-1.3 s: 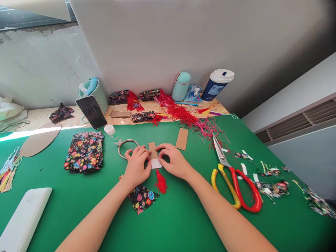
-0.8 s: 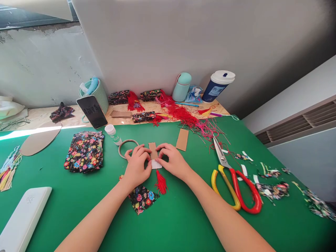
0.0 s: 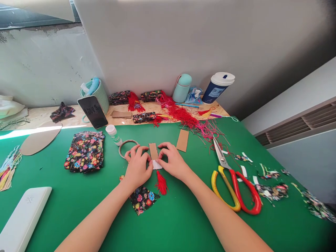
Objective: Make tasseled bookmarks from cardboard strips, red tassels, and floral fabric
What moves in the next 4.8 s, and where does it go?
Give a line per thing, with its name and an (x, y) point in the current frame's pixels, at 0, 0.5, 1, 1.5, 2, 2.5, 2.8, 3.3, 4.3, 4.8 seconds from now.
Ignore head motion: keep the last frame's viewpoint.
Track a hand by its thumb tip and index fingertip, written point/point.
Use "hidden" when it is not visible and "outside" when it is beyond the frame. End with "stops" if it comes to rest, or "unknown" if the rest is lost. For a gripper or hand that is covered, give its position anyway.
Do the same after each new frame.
left hand: (150, 161)/(149, 163) (149, 160)/(148, 164) (149, 169)/(157, 163) (147, 171)/(157, 164) (148, 172)/(158, 163) stops
right hand: (157, 159)/(160, 160) (157, 159)/(160, 161) (157, 159)/(160, 160) (159, 159)/(162, 153) stops

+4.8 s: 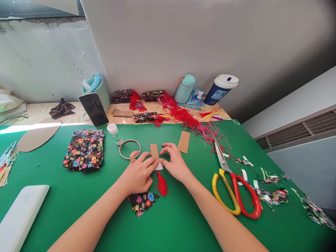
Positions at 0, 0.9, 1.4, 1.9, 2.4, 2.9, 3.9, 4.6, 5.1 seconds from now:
left hand: (149, 174)/(160, 163) (145, 174)/(156, 165) (145, 174)/(156, 165) (144, 174)/(156, 166) (144, 174)/(157, 165) (144, 173)/(155, 164) (147, 177)/(157, 166) (145, 174)/(157, 168) (142, 176)/(154, 168)
right hand: (162, 159)/(161, 155) (157, 161)/(161, 157) (157, 161)/(161, 157) (158, 161)/(161, 157) (157, 160)/(160, 157) (158, 160)/(160, 157) (157, 158)/(157, 145) (154, 148)/(153, 144) (155, 144)/(155, 143)

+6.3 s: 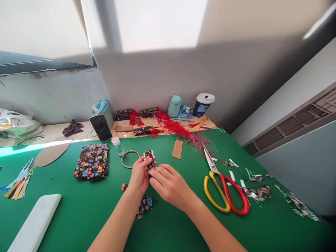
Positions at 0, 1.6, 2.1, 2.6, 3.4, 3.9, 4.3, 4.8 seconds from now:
floral-backed cardboard bookmark with red tassel: (151, 162) (156, 170) (155, 170) (156, 172) (157, 173) (156, 174) (157, 173) (145, 167)
scissors with red and yellow handles: (218, 179) (207, 190) hidden hidden (171, 198) (171, 197) (175, 196) (180, 194)
left hand: (154, 157)/(150, 157) (153, 160)/(150, 161) (152, 160)/(148, 162) (153, 162)/(148, 163) (154, 164)/(149, 165) (153, 164)/(149, 165) (154, 163)/(149, 165) (150, 163)/(147, 160)
right hand: (154, 178)/(154, 181) (205, 195)/(196, 203) unknown

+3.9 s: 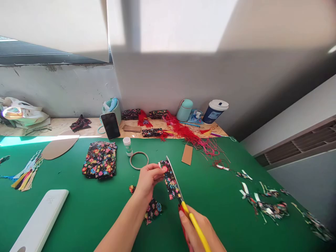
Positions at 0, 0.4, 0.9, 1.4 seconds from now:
floral-backed cardboard bookmark with red tassel: (170, 179) (171, 179) (158, 171) (158, 161)
scissors with red and yellow handles: (183, 205) (187, 204) (193, 203) (200, 200)
left hand: (167, 169)/(161, 170) (168, 167)/(162, 169) (164, 168)/(159, 163) (160, 160)/(154, 161)

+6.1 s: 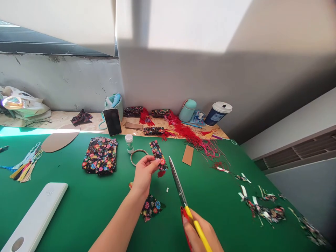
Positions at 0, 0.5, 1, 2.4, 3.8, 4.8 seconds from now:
floral-backed cardboard bookmark with red tassel: (159, 156) (156, 153) (157, 155) (171, 162) stops
scissors with red and yellow handles: hidden hidden (193, 206) (197, 165) (193, 167) (193, 169)
left hand: (161, 158)/(155, 159) (157, 157)/(159, 153) (156, 156)/(162, 154) (147, 158)/(150, 153) (159, 161)/(161, 157) (162, 166)/(168, 167)

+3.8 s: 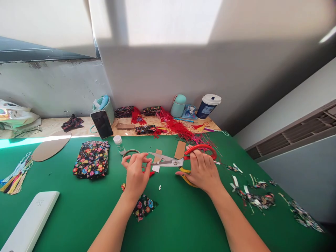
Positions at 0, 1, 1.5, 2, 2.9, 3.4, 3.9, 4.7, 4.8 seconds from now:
scissors with red and yellow handles: (183, 163) (182, 165) (182, 165) (183, 165) (184, 162) (185, 163) (185, 164) (189, 161) (190, 161)
left hand: (147, 161)/(149, 156) (152, 165)/(157, 165) (153, 165)/(157, 163) (150, 160)/(149, 160) (141, 157)/(136, 156) (146, 158)/(146, 156) (148, 160)/(151, 156) (142, 156)/(140, 154) (142, 156)/(140, 154)
right hand: (178, 167)/(187, 150) (177, 167)/(187, 150) (178, 166)/(187, 150) (178, 167)/(187, 152) (178, 167)/(189, 154) (180, 166)/(190, 155) (181, 165)/(191, 156) (183, 165)/(193, 160) (184, 163)/(195, 162)

